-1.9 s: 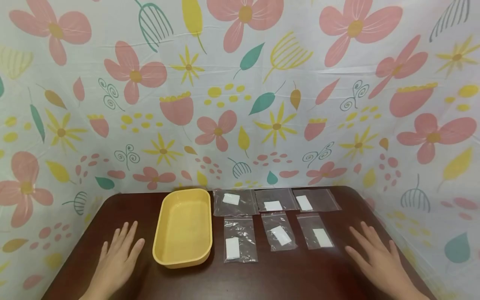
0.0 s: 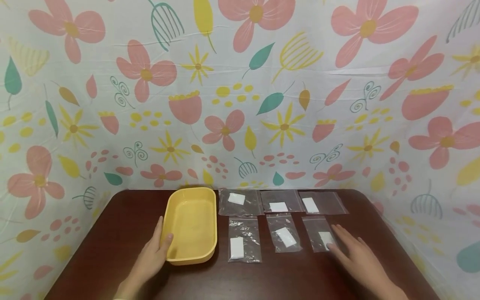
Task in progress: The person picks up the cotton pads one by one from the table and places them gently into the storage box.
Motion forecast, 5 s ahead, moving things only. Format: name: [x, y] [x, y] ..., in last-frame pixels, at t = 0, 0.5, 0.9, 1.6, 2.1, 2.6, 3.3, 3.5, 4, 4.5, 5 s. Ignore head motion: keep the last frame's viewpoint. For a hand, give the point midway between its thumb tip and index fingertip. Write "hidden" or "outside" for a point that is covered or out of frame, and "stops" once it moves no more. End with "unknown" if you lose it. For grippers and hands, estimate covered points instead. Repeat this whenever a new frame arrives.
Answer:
clear zip bag with white cotton pad: [319, 232] [319, 232] [317, 232] [317, 231] [317, 232] [319, 232] [320, 226] [321, 221] [321, 218] [302, 213] [269, 209]
right hand: [337, 235] [327, 234] [323, 236] [324, 242] [325, 242] [327, 241] [332, 236] [334, 232] [334, 228] [315, 223] [280, 218]

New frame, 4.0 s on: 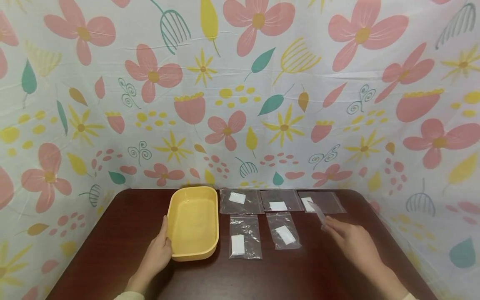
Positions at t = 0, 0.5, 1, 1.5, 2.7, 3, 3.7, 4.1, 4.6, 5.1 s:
clear zip bag with white cotton pad: [319, 215] [301, 210] [269, 207] [231, 206] [189, 215] [186, 225] [185, 233] [188, 231] [194, 233] [194, 233]
right hand: [331, 224] [314, 220] [280, 215] [239, 213] [199, 221] [198, 228] [199, 239] [199, 237] [207, 228] [242, 221]

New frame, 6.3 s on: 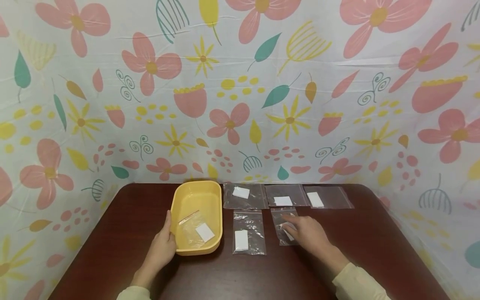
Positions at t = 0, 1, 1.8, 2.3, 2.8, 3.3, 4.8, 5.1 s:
clear zip bag with white cotton pad: [285, 226] [284, 225] [285, 225] [285, 224] [285, 223] [286, 220] [284, 213] [278, 213]

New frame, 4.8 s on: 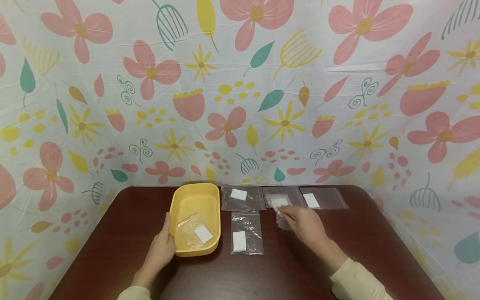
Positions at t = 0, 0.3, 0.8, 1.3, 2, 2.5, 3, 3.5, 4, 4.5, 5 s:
clear zip bag with white cotton pad: [280, 212] [275, 211] [256, 209] [234, 209] [209, 210] [194, 212] [193, 214] [192, 217] [190, 225] stops
right hand: [288, 213] [282, 213] [263, 213] [240, 213] [217, 218] [203, 221] [203, 224] [202, 226] [205, 232] stops

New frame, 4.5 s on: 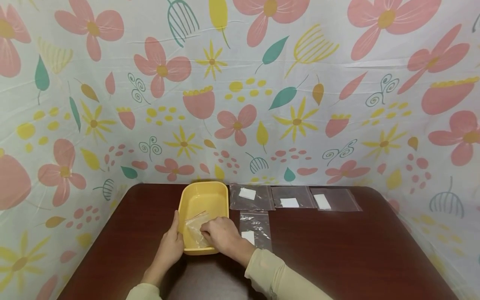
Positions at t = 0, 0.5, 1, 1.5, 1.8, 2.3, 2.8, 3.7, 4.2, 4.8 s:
right hand: [215, 235] [214, 235] [216, 233] [222, 229] [232, 225] [252, 226] [257, 227] [259, 233] [259, 234] [262, 236]

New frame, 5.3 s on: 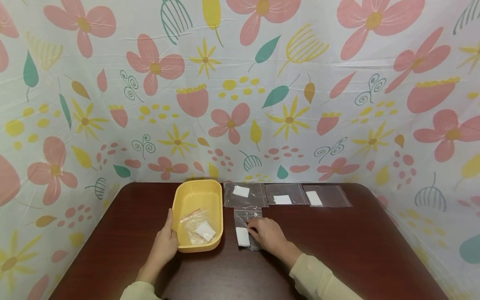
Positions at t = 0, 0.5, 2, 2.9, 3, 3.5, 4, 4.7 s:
larger clear zip bag with white cotton pad: [249, 228] [249, 228] [248, 224] [246, 216] [246, 216] [244, 216] [232, 215] [206, 216]
right hand: [256, 231] [255, 230] [255, 223] [252, 215] [252, 214] [250, 213] [238, 212] [218, 214]

